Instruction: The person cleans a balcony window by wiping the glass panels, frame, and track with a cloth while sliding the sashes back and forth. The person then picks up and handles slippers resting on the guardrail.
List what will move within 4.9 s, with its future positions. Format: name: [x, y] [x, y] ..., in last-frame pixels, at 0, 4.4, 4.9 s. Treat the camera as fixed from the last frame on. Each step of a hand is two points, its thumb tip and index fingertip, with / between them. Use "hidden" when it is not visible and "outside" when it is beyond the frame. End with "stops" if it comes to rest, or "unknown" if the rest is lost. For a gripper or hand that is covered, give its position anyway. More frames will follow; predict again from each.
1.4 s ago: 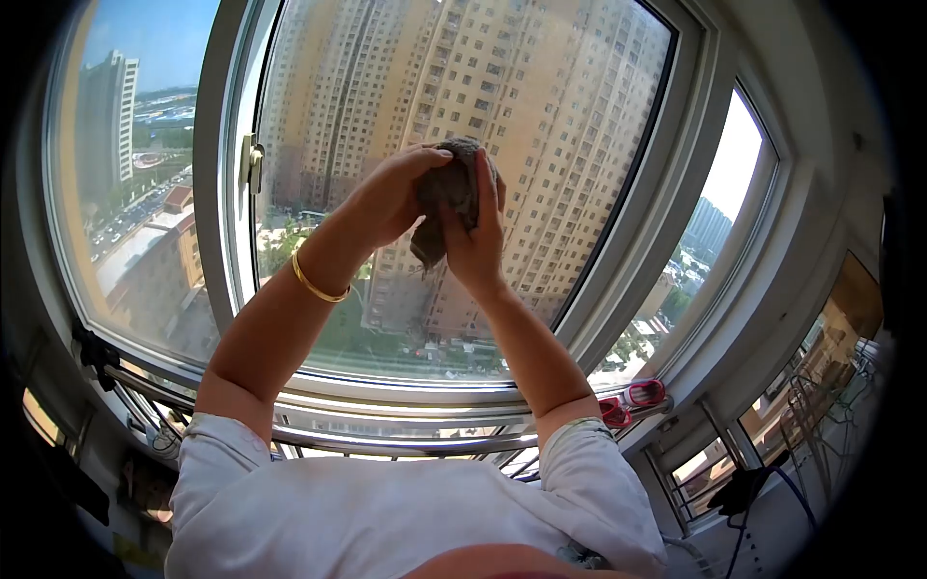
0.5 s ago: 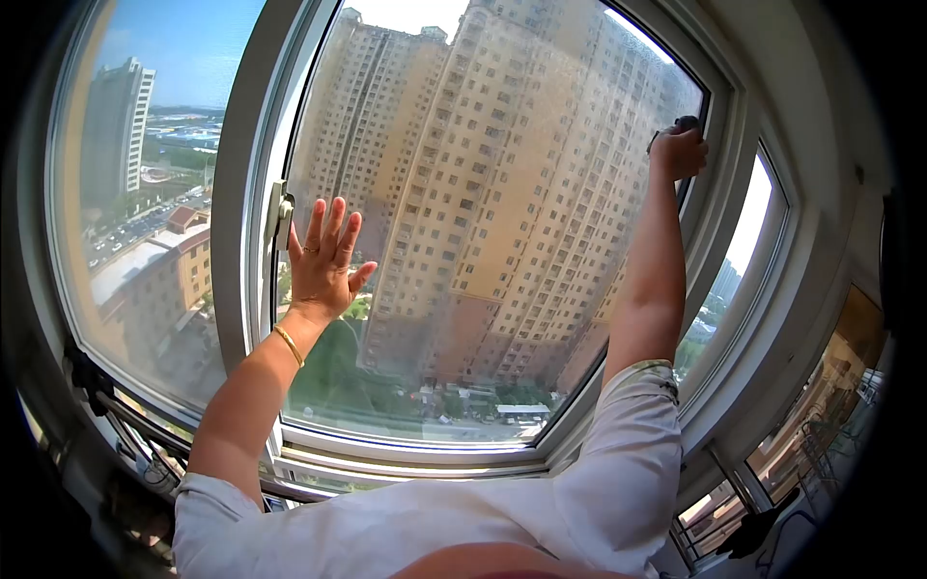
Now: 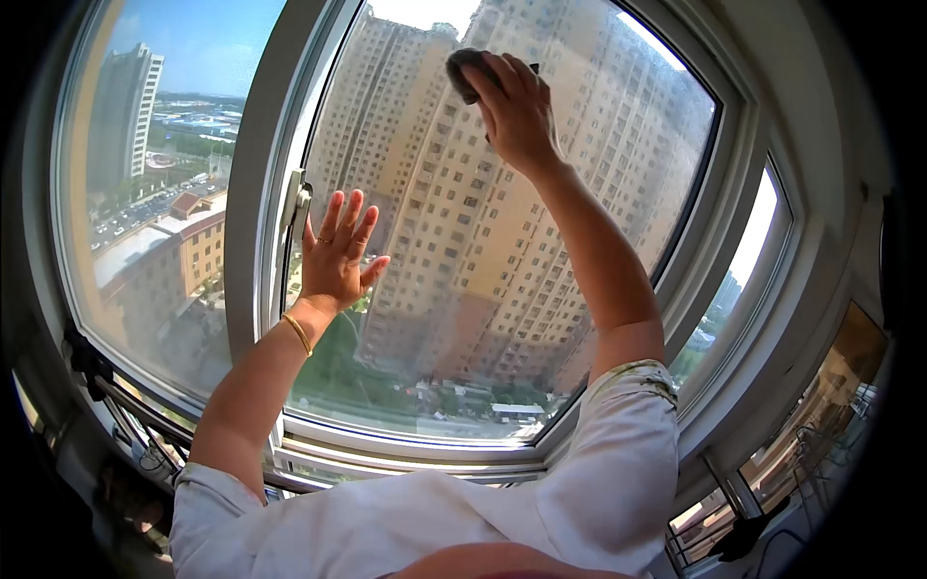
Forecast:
gray cleaning cloth: [472, 72] hidden [304, 423]

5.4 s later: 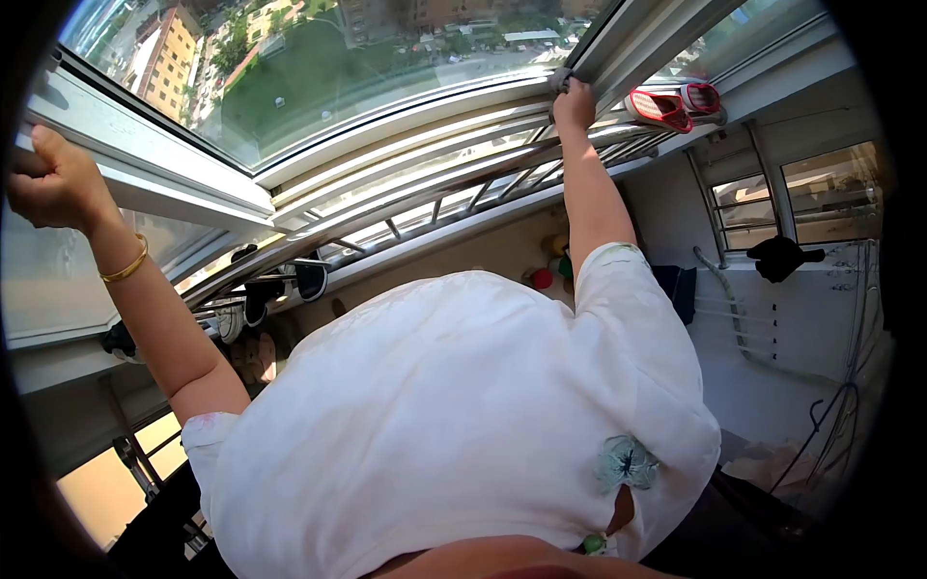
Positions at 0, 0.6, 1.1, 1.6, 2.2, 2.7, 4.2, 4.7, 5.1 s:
gray cleaning cloth: [562, 83] [577, 57] [590, 37] [472, 7] outside outside hidden outside hidden
left hand: [44, 130]/[44, 162] [103, 84]/[56, 95] outside stops
right hand: [560, 90]/[559, 81] [583, 48]/[592, 51] [585, 40]/[601, 32] [463, 26]/[472, 9] [429, 4]/outside outside unknown

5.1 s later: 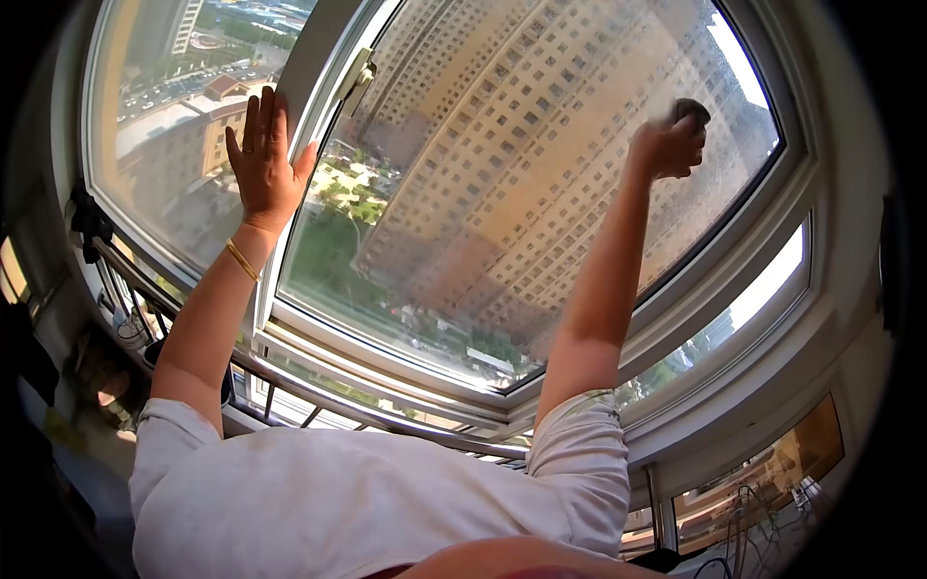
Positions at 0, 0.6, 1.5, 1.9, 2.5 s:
gray cleaning cloth: [688, 116] [736, 141] outside outside [423, 21]
right hand: [661, 127]/[675, 123] [721, 127]/[725, 128] outside outside [447, 21]/[422, 3]

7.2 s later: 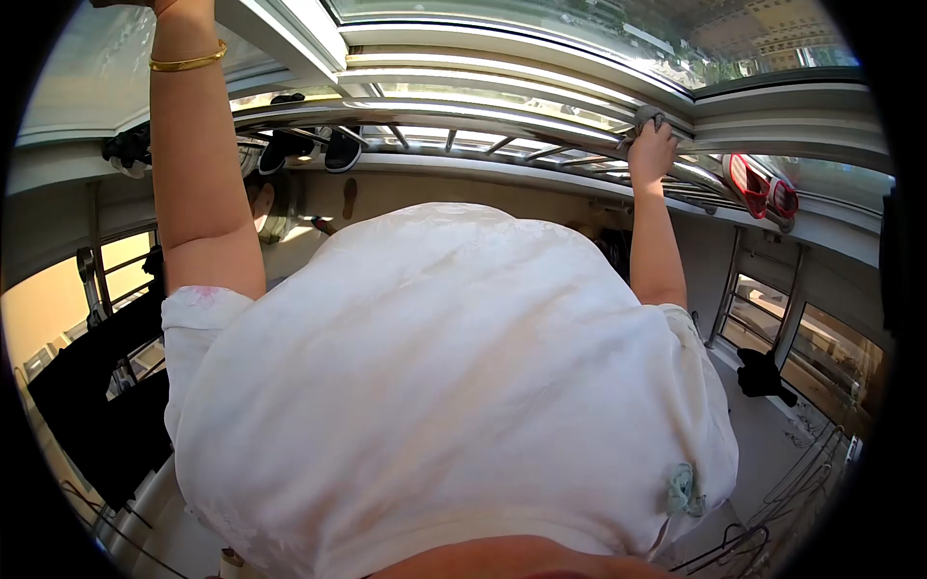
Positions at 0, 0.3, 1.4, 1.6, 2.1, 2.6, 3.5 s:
gray cleaning cloth: hidden [523, 86] [694, 146] [682, 151] [760, 141] [743, 145] [684, 137]

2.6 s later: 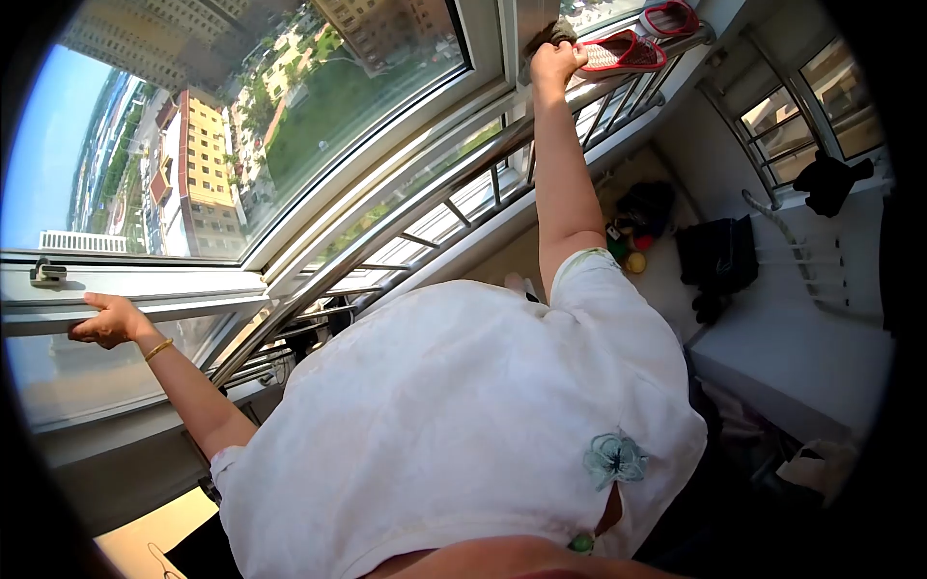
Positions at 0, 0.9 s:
gray cleaning cloth: [553, 38] [522, 92]
right hand: [553, 43]/[571, 45] [516, 90]/[519, 94]

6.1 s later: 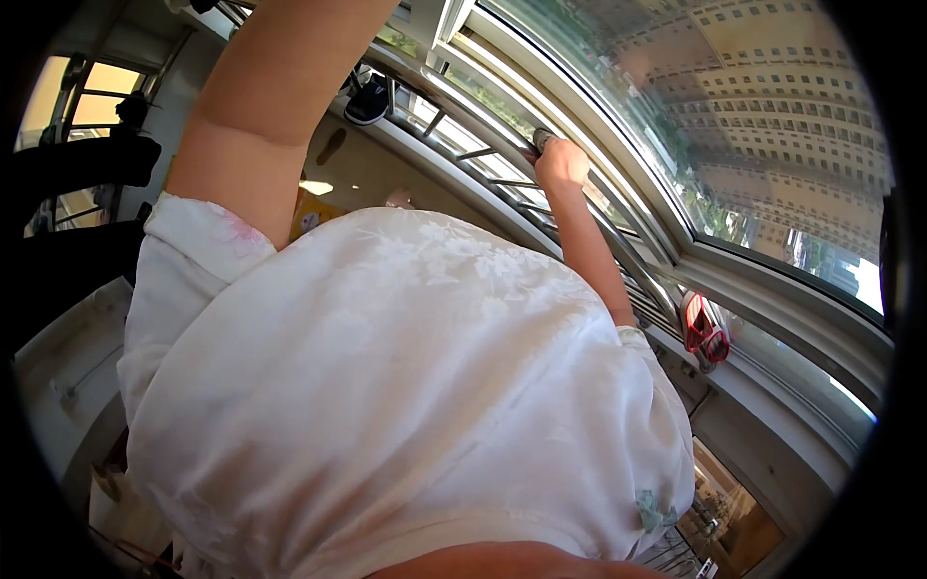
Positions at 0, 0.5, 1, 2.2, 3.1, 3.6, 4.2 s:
gray cleaning cloth: hidden hidden [447, 58] [488, 94] [635, 235] [651, 256] [664, 283]

